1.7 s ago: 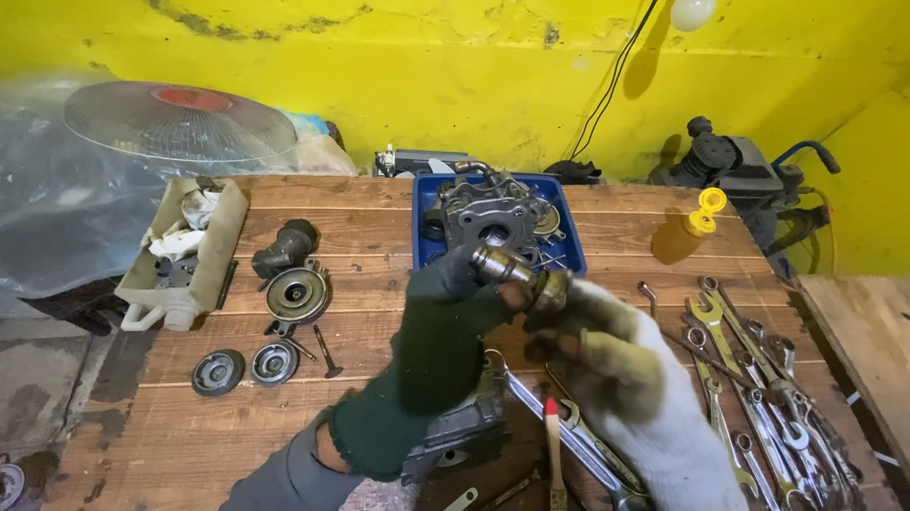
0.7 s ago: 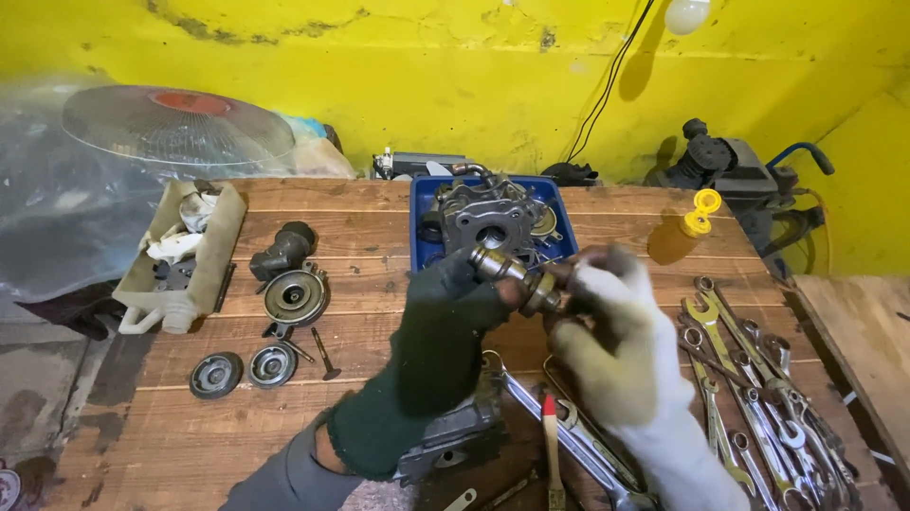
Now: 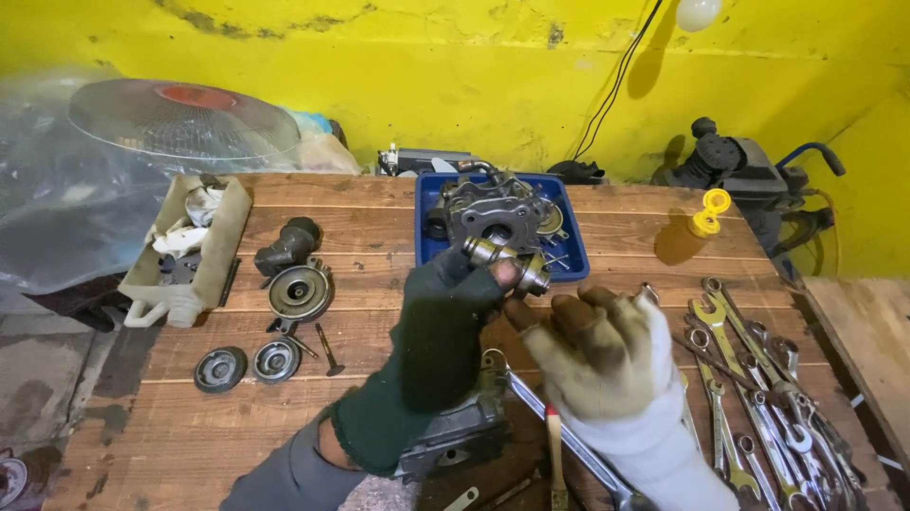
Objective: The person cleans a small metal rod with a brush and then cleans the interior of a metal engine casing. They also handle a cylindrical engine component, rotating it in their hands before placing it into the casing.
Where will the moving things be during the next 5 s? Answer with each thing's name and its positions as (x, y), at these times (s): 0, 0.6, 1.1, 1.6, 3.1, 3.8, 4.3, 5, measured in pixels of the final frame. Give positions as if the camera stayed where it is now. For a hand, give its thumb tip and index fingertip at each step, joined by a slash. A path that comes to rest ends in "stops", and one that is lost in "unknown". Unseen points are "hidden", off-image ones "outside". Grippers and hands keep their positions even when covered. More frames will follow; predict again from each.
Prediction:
steel camshaft with bearing: (508, 265) (521, 273) (513, 268) (518, 273) (500, 307) (490, 331) (478, 362) (514, 400)
left hand: (502, 262)/(512, 271) (514, 273)/(518, 292) (515, 279)/(512, 278) (512, 276)/(517, 288) (484, 311)/(497, 302) (468, 325)/(481, 304) (422, 391)/(399, 309) outside/(462, 383)
right hand: (548, 322)/(525, 316) (576, 325)/(566, 290) (572, 355)/(537, 315) (564, 331)/(592, 271) (551, 341)/(544, 280) (519, 361)/(502, 291) (504, 369)/(488, 318) (541, 416)/(528, 355)

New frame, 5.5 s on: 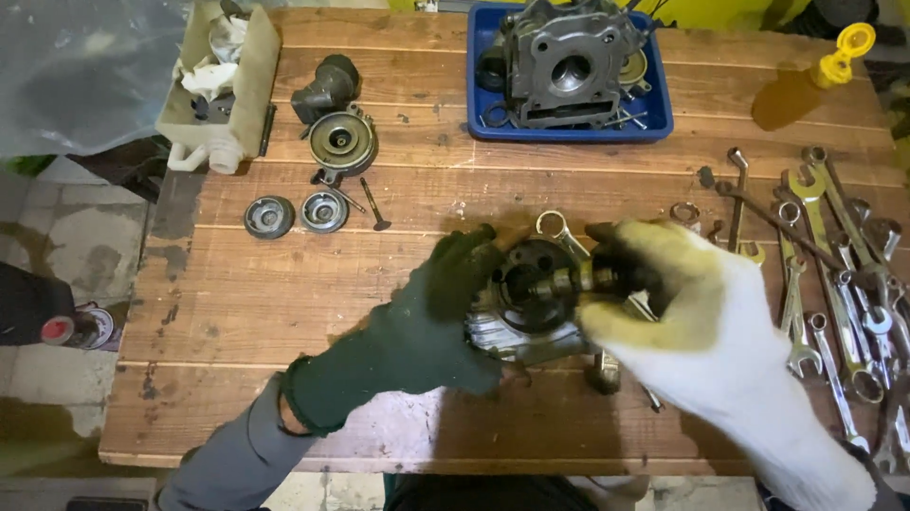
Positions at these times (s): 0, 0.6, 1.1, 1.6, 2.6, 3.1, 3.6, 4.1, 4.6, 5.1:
steel camshaft with bearing: (580, 278) (552, 300) (531, 316) (533, 314) (518, 320) hidden hidden hidden hidden hidden
finned engine casing with round opening: (529, 301) (517, 321) (525, 323) (525, 324) (511, 329) (514, 333) (512, 328) (516, 334) stops
left hand: (496, 379)/(518, 235) (516, 419)/(529, 271) (526, 413)/(528, 267) (528, 422)/(534, 269) (521, 425)/(505, 271) (517, 437)/(521, 263) (509, 436)/(504, 261) (518, 436)/(498, 269) (511, 448)/(533, 299) (536, 454)/(542, 313)
right hand: (593, 313)/(614, 227) (529, 342)/(536, 310) (558, 346)/(558, 321) (556, 344)/(558, 305) (532, 346)/(533, 293) (545, 350)/(524, 290) (521, 349)/(527, 290) (532, 354)/(550, 289) (535, 371)/(528, 295) (531, 377)/(534, 310)

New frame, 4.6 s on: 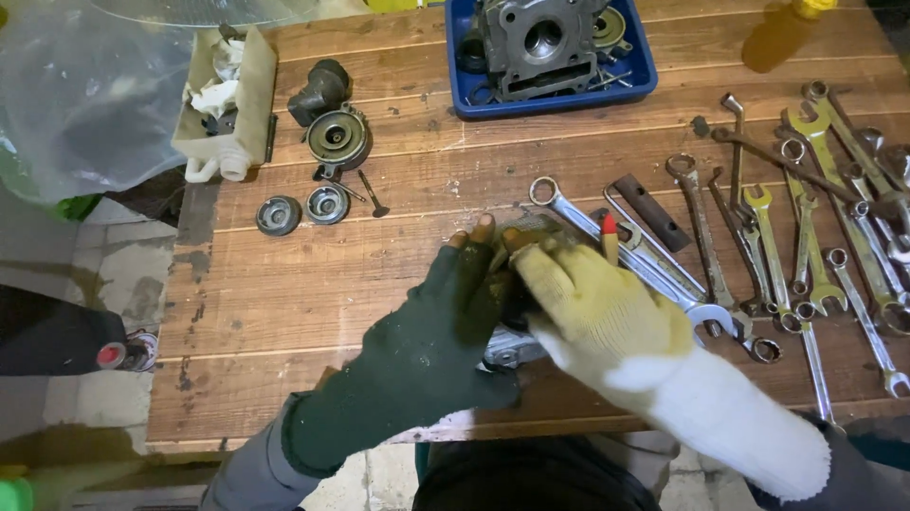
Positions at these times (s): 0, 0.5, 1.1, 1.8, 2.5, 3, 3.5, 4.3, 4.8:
steel camshaft with bearing: hidden hidden (536, 285) (536, 285) (521, 281) (524, 285) (520, 289) (516, 281) (514, 276)
finned engine casing with round opening: (518, 297) (520, 302) (547, 297) (548, 297) (521, 297) (520, 299) (527, 302) stops
left hand: (513, 396)/(516, 246) (535, 396)/(525, 258) (505, 306)/(511, 263) (505, 298)/(514, 227) (498, 295)/(505, 228) (496, 297)/(508, 230) (508, 290)/(508, 226) (511, 275)/(505, 215) (515, 277)/(523, 219)
right hand: (532, 323)/(516, 248) (529, 329)/(523, 262) (576, 311)/(613, 220) (570, 313)/(610, 256) (522, 314)/(541, 251) (519, 312)/(543, 262) (549, 310)/(519, 271) (521, 278)/(506, 267) (534, 291)/(518, 258)

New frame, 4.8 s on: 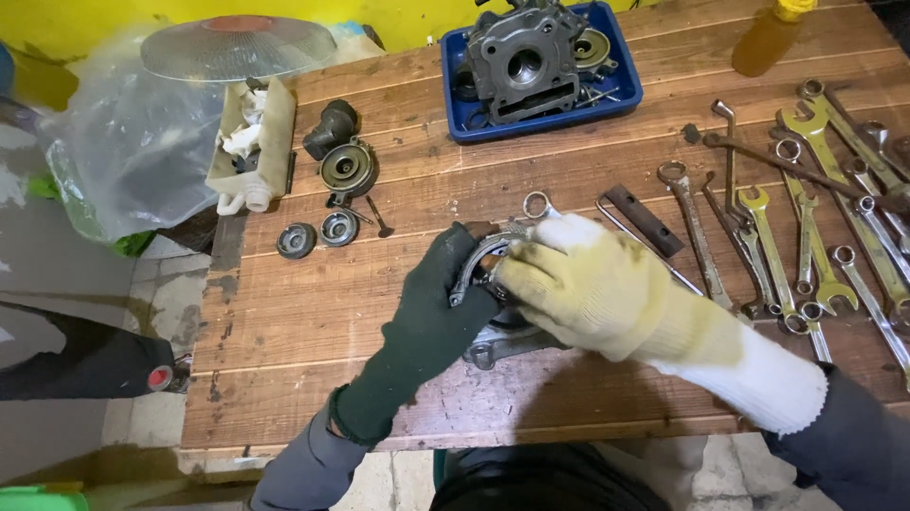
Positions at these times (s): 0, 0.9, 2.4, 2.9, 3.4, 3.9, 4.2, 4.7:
steel camshaft with bearing: (496, 281) hidden hidden hidden (508, 279) (507, 288) (509, 287) (515, 288)
left hand: (495, 282)/(500, 228) (514, 296)/(490, 221) (506, 282)/(491, 216) (507, 280)/(489, 220) (491, 277)/(503, 234) (485, 289)/(491, 233) (487, 286)/(495, 235) (492, 287)/(503, 237)
right hand: (518, 295)/(495, 263) (490, 287)/(485, 279) (504, 281)/(487, 269) (488, 289)/(491, 277) (538, 288)/(512, 238) (511, 322)/(518, 265) (512, 318)/(522, 264) (554, 291)/(596, 212)

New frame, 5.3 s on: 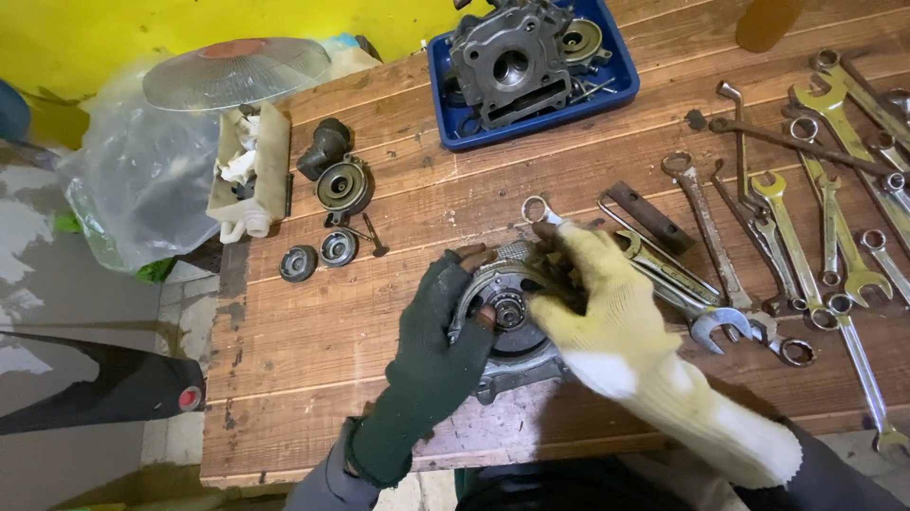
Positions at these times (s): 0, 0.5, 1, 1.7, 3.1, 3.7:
left hand: (482, 307)/(488, 255) (513, 347)/(484, 323) (523, 337)/(507, 331) (518, 335)/(501, 314) (520, 346)/(497, 326) (502, 346)/(484, 300)
right hand: (535, 302)/(539, 231) (536, 310)/(554, 234) (532, 309)/(542, 232) (538, 325)/(548, 239) stops

